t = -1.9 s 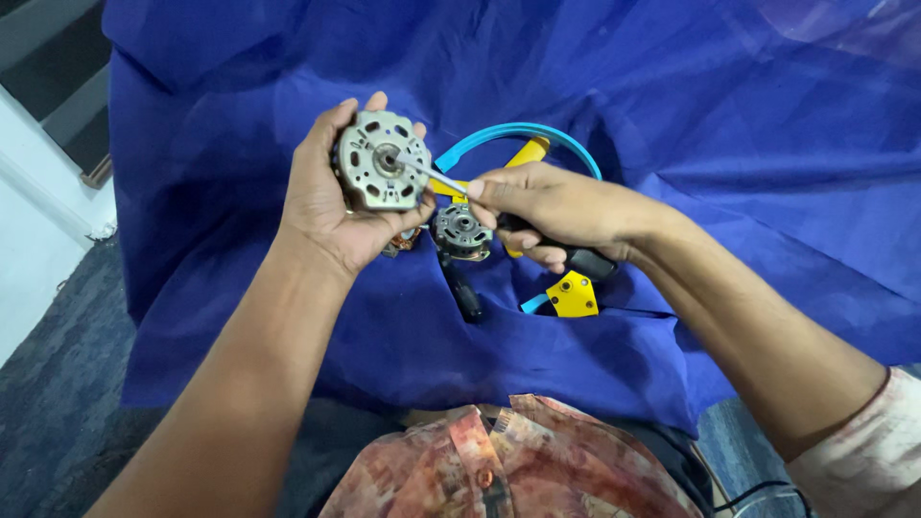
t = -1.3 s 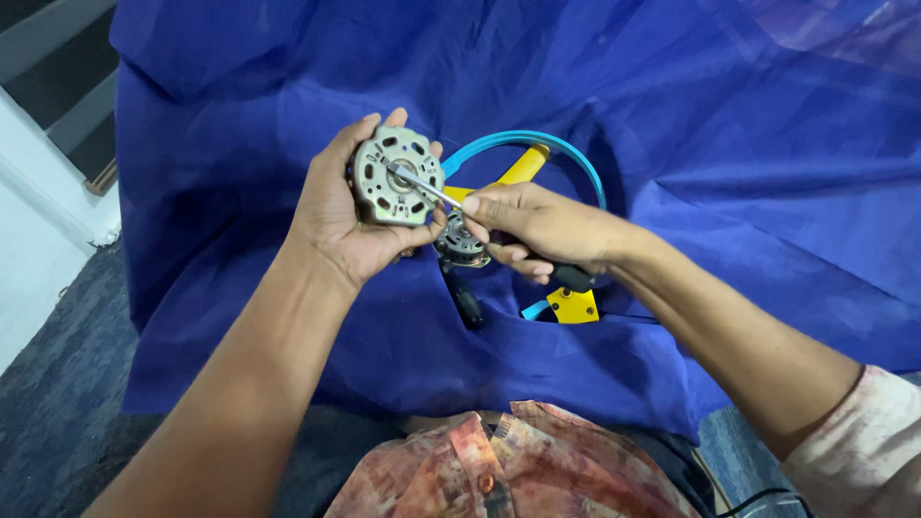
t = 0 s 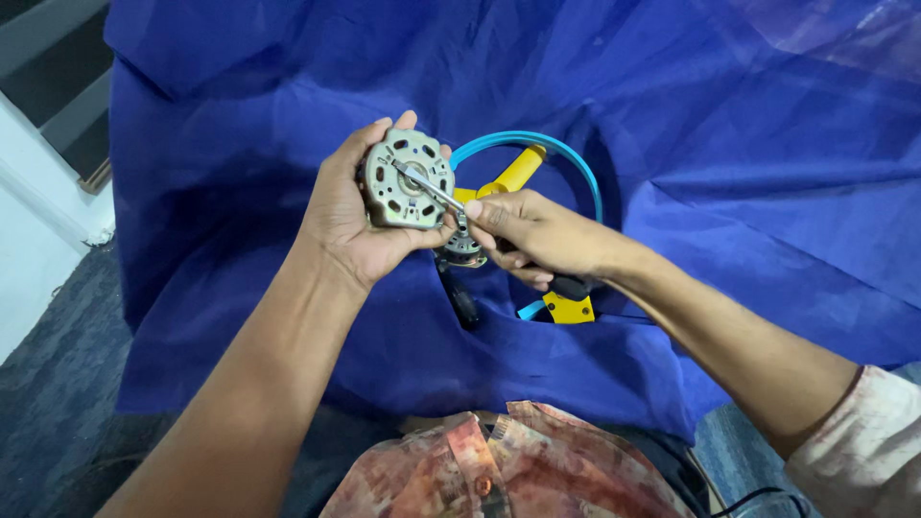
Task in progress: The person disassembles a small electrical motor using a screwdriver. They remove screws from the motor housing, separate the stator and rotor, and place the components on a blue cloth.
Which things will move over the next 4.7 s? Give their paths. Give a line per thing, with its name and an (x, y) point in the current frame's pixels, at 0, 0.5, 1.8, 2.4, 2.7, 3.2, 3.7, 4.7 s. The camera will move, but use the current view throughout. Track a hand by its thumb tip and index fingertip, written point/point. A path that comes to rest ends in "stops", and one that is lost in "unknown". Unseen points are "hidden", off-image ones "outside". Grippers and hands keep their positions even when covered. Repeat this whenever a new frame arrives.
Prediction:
perforated metal motor end cover: (409, 180) (397, 175) (386, 161) (394, 151) (397, 149) (393, 160) (404, 167) (400, 171)
black-handled flat screwdriver: (504, 242) (510, 246) (513, 242) (497, 240) (483, 245) (460, 262) (493, 258) (481, 258)
left hand: (380, 123)/(411, 113) (361, 121)/(396, 110) (351, 115)/(382, 130) (333, 130)/(385, 116) (344, 102)/(393, 113) (336, 126)/(377, 129) (354, 130)/(403, 132) (353, 133)/(390, 146)
right hand: (473, 204)/(493, 247) (480, 208)/(504, 255) (476, 186)/(471, 223) (464, 192)/(452, 222) (453, 195)/(447, 226) (431, 211)/(437, 241) (470, 212)/(470, 246) (449, 215)/(433, 239)

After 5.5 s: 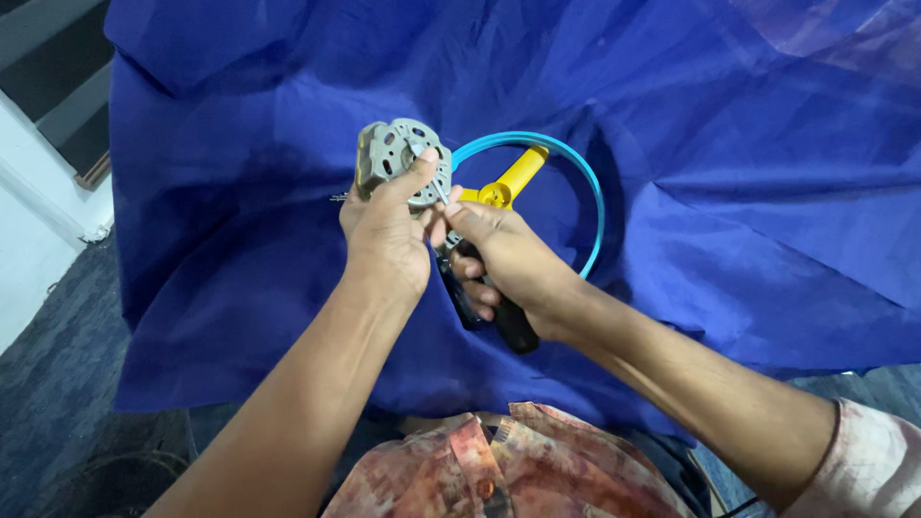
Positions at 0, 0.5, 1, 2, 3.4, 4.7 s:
perforated metal motor end cover: (403, 163) (400, 175) (400, 172) (392, 179) (421, 214) (411, 210)
black-handled flat screwdriver: (475, 262) (467, 273) (495, 251) (506, 246) (536, 281) (525, 288)
left hand: (429, 155)/(401, 143) (425, 170)/(397, 163) (425, 163)/(402, 149) (424, 171)/(398, 151) (422, 199)/(434, 195) (423, 230)/(423, 230)
right hand: (452, 207)/(442, 241) (444, 217)/(448, 256) (457, 207)/(468, 240) (457, 202)/(478, 236) (465, 200)/(463, 221) (444, 177)/(462, 220)

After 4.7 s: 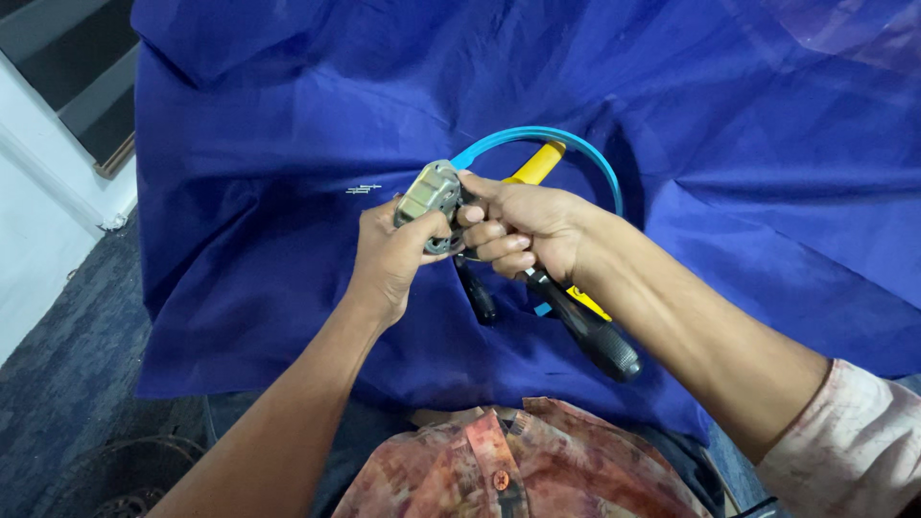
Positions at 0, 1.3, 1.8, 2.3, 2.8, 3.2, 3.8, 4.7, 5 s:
perforated metal motor end cover: (432, 204) (425, 214) (417, 183) (420, 173) (429, 169) (439, 163) (436, 151) (440, 156) (440, 162)
black-handled flat screwdriver: (544, 285) (527, 298) (530, 287) (502, 239) (528, 252) (532, 254) (510, 255) (522, 253) (513, 264)
left hand: (443, 224)/(443, 225) (438, 232)/(446, 224) (396, 173)/(407, 158) (393, 151)/(411, 145) (392, 127)/(424, 134) (406, 121)/(433, 129) (397, 106)/(428, 121) (403, 104)/(441, 128) (417, 110)/(437, 133)
right hand: (465, 172)/(482, 216) (458, 183)/(478, 227) (468, 200)/(469, 216) (488, 151)/(471, 155) (475, 177)/(465, 194) (486, 183)/(463, 188) (465, 167)/(450, 184) (470, 167)/(456, 196) (462, 176)/(452, 207)

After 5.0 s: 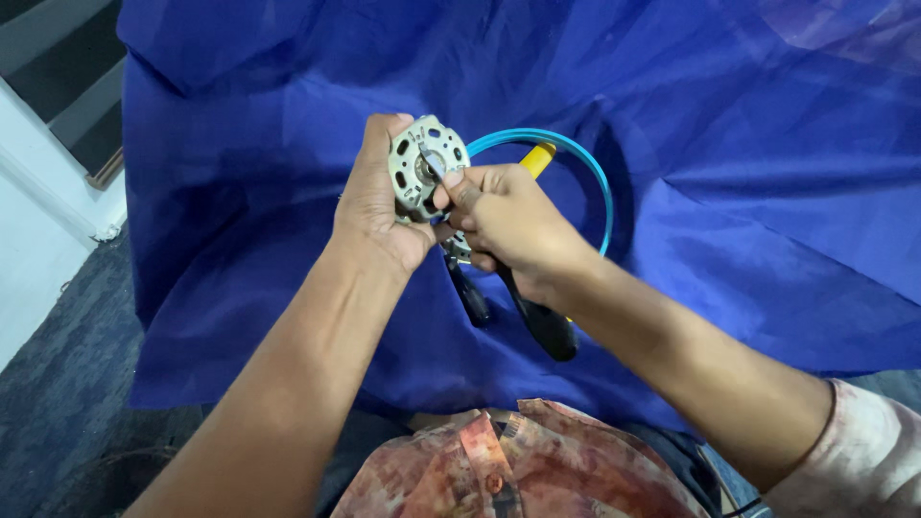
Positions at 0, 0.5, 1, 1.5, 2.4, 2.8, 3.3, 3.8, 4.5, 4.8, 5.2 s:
perforated metal motor end cover: (427, 165) (409, 169) (425, 176) (423, 181) (423, 194) (413, 200) (401, 193) (411, 195) (446, 192) (445, 195) (446, 181)
black-handled flat screwdriver: (502, 266) (509, 271) (505, 274) (529, 276) (534, 271) (536, 270) (511, 279) (527, 250) (530, 233) (531, 233) (538, 230)
left hand: (403, 115)/(424, 137) (411, 120)/(408, 137) (410, 127)/(427, 147) (431, 135)/(421, 154) (428, 153)/(417, 178) (435, 168)/(425, 191) (354, 164)/(394, 168) (351, 195)/(406, 166) (429, 201)/(445, 188) (428, 211)/(434, 198) (407, 194)/(424, 189)
right hand: (449, 179)/(440, 211) (440, 181)/(446, 208) (448, 183)/(446, 214) (453, 188)/(458, 214) (457, 200)/(468, 220) (461, 217)/(465, 226) (456, 209)/(455, 225) (432, 194)/(455, 196) (440, 224)/(462, 163) (437, 231)/(456, 167) (445, 208)/(467, 158)

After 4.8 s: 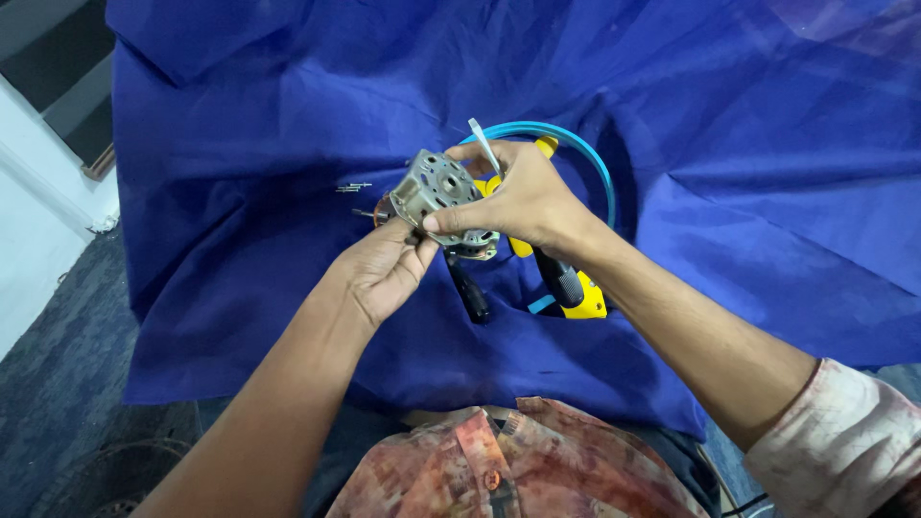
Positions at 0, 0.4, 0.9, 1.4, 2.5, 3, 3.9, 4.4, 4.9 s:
perforated metal motor end cover: (439, 193) (440, 177) (488, 212) (491, 237) stops
black-handled flat screwdriver: (530, 230) (537, 226) (559, 247) (547, 243) (499, 278) (528, 270) (541, 266) (550, 237) (553, 231)
metal bearing retainer rings: hidden hidden (405, 188) (399, 196) (377, 194) (368, 241) (440, 232) (466, 196) (468, 186)
small round metal bushing: hidden (408, 235) (401, 232) (406, 241) hidden (396, 266) hidden hidden hidden
left hand: (426, 206)/(432, 193) (403, 188)/(421, 183) (386, 182)/(409, 186) (382, 193)/(406, 194) (394, 202)/(387, 207) (358, 227)/(372, 238) (412, 222)/(429, 211) (448, 194)/(471, 172) (461, 188)/(473, 176)
right hand: (434, 228)/(454, 161) (442, 204)/(465, 152) (479, 237)/(516, 197) (466, 224)/(490, 200) (436, 264)/(441, 260) (466, 270)/(475, 263) (473, 227)/(474, 212) (488, 185)/(504, 167) (476, 187)/(501, 166)

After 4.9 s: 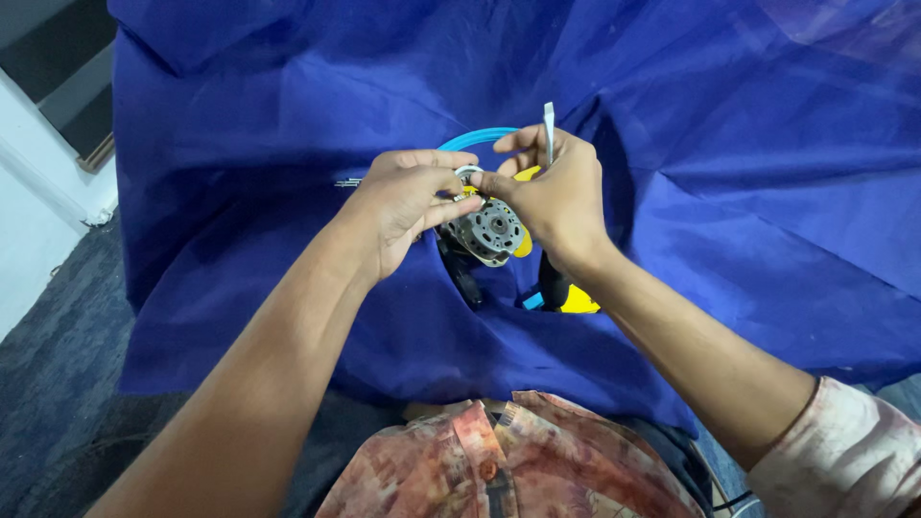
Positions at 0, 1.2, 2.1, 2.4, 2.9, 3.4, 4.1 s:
perforated metal motor end cover: (495, 229) (501, 156) (488, 79) (472, 78) (439, 93) (435, 123) (439, 117)
black-handled flat screwdriver: (551, 223) (552, 250) (593, 196) (573, 149) (578, 214) (559, 200) (544, 210)
left hand: (461, 180)/(473, 169) (468, 158)/(451, 155) (523, 145)/(465, 26) (485, 102)/(444, 46) (360, 66)/(452, 85) (347, 101)/(457, 112) (370, 82)/(451, 111)
right hand: (477, 178)/(501, 158) (532, 126)/(487, 166) (622, 47)/(562, 104) (660, 60)/(616, 94) (603, 164)/(582, 173) (587, 140)/(559, 149) (514, 174)/(504, 173)

